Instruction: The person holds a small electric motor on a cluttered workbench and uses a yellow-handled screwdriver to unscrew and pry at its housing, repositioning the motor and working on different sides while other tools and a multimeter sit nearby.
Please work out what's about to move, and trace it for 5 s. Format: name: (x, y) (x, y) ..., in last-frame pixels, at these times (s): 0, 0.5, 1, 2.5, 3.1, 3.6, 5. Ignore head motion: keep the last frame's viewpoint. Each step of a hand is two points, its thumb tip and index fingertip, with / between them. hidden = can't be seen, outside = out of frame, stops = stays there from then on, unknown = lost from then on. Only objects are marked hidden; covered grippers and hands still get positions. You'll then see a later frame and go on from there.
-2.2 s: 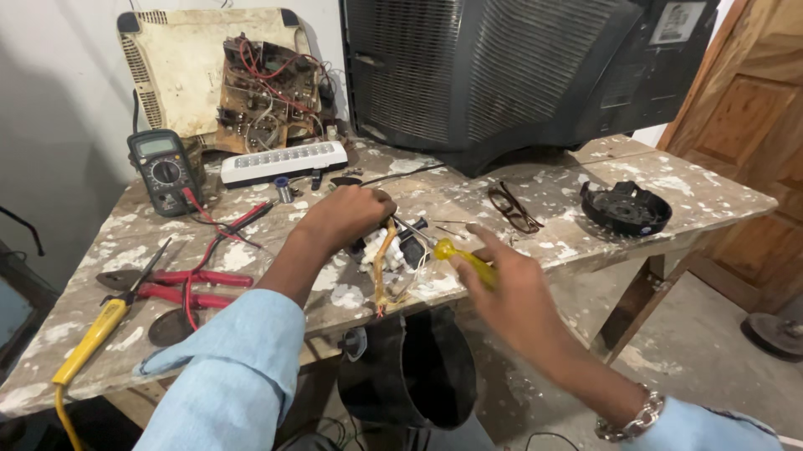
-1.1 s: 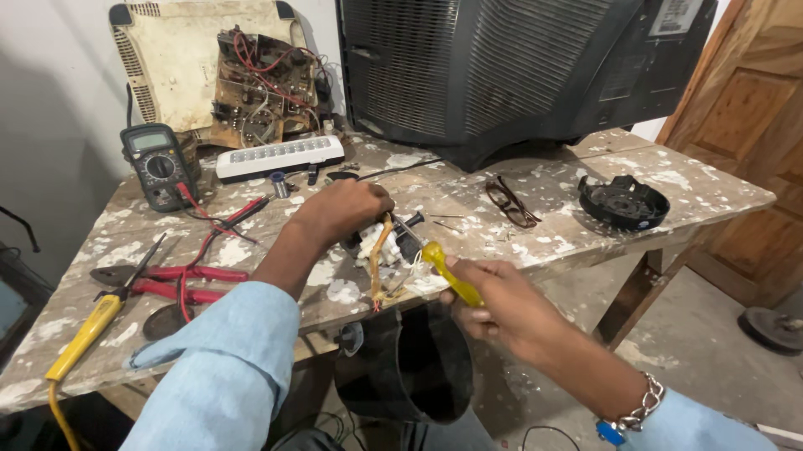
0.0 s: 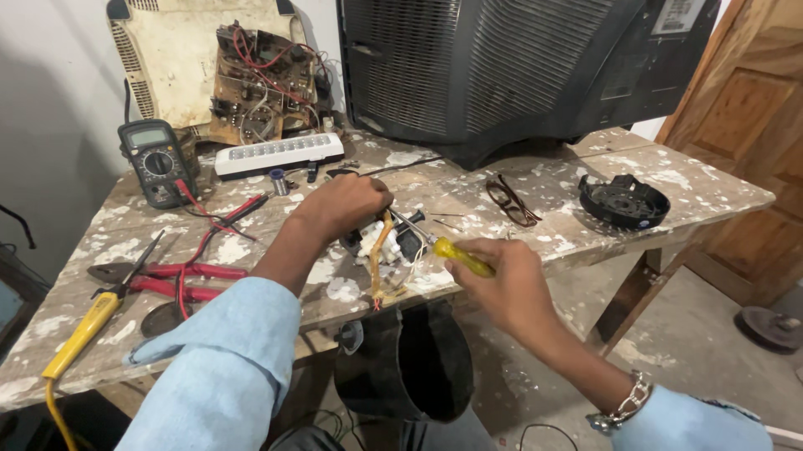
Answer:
yellow-handled screwdriver: (445, 248) (462, 245) (451, 247) (441, 254) (424, 238) (441, 245) (443, 247)
left hand: (371, 202)/(375, 203) (372, 199)/(377, 204) (371, 203)/(374, 209) (372, 203)/(379, 187) (377, 211)/(393, 206) (374, 201)/(385, 190) (378, 205)/(387, 193)
right hand: (448, 263)/(452, 245) (477, 270)/(474, 244) (455, 265)/(462, 250) (450, 271)/(456, 260) (448, 271)/(427, 248) (467, 278)/(449, 257) (461, 276)/(453, 257)

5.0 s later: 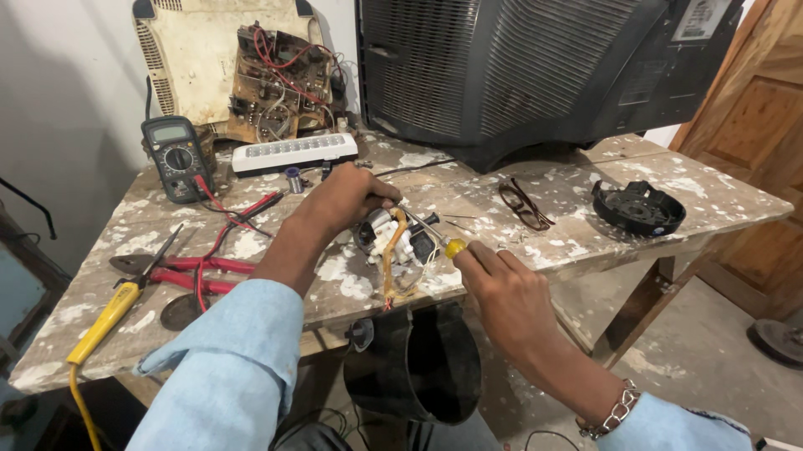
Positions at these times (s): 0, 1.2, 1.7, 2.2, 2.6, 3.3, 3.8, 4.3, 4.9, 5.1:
left hand: (390, 205)/(399, 194) (376, 209)/(404, 208) (382, 211)/(406, 207) (381, 212)/(408, 212) (387, 212)/(402, 206) stops
right hand: (472, 278)/(465, 259) (455, 262)/(447, 279) (468, 278)/(446, 233) (451, 266)/(437, 265) (464, 269)/(474, 249) (465, 262)/(459, 250) (461, 266)/(458, 255) (460, 277)/(462, 259) (460, 272)/(457, 266) (451, 276)/(456, 241)

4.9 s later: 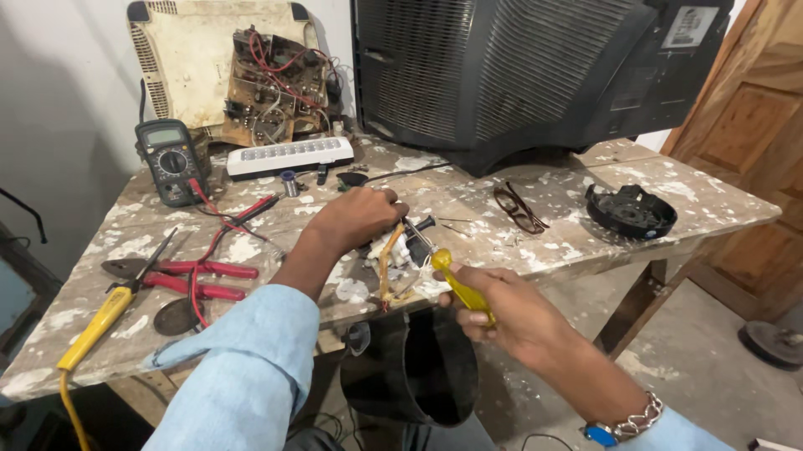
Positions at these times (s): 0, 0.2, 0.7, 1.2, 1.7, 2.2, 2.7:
left hand: (384, 215)/(398, 208) (388, 219)/(396, 212) (384, 217)/(402, 209) (382, 215)/(390, 211) (382, 215)/(389, 211) (385, 213)/(390, 215) (396, 222)/(428, 217)
right hand: (456, 275)/(452, 269) (446, 280)/(451, 244) (453, 275)/(442, 254) (458, 268)/(441, 278) (446, 278)/(458, 240) (472, 284)/(451, 243) (452, 294)/(422, 269)

